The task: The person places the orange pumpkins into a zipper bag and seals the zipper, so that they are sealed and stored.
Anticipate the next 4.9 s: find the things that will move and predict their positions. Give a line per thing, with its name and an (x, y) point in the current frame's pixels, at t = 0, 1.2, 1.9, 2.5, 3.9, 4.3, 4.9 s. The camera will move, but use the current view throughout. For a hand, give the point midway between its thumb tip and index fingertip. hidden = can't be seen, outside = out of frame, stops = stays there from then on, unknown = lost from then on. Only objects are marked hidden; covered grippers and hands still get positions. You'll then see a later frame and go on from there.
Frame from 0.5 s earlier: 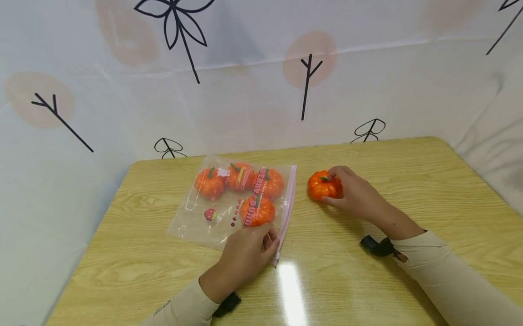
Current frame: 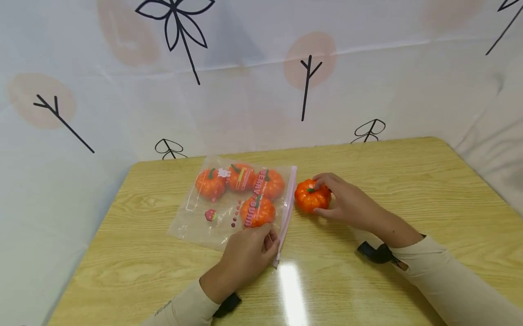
small orange pumpkin: (312, 197) (298, 214) (291, 218) (281, 219) (262, 214) stops
right hand: (323, 203) (310, 222) (300, 225) (299, 218) (297, 232) stops

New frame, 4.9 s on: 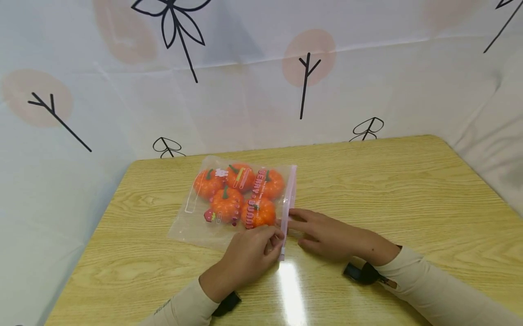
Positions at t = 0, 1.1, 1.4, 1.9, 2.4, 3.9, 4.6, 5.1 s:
small orange pumpkin: (259, 214) (264, 205) (263, 203) (263, 203) (262, 205) stops
left hand: (291, 242) (299, 250) (292, 244) (291, 237) (287, 234) (293, 243) (295, 245) (294, 247)
right hand: (296, 231) (301, 242) (301, 238) (301, 237) (300, 240) stops

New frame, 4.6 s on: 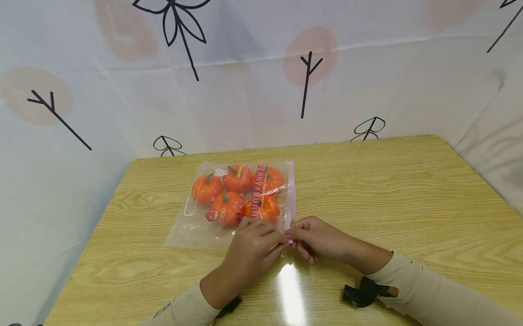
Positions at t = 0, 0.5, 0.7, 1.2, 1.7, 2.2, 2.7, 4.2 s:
left hand: (296, 246) (295, 247) (294, 248) (294, 248) (294, 250) (294, 251) (295, 254) (298, 258)
right hand: (297, 242) (298, 240) (298, 240) (297, 236) (296, 232) (297, 227) (299, 225) (306, 214)

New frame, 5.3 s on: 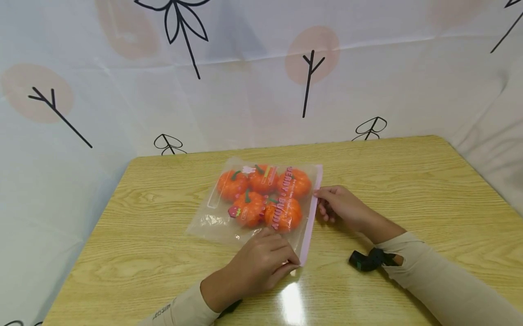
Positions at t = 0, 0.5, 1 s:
right hand: (322, 200) (327, 195) (332, 190)

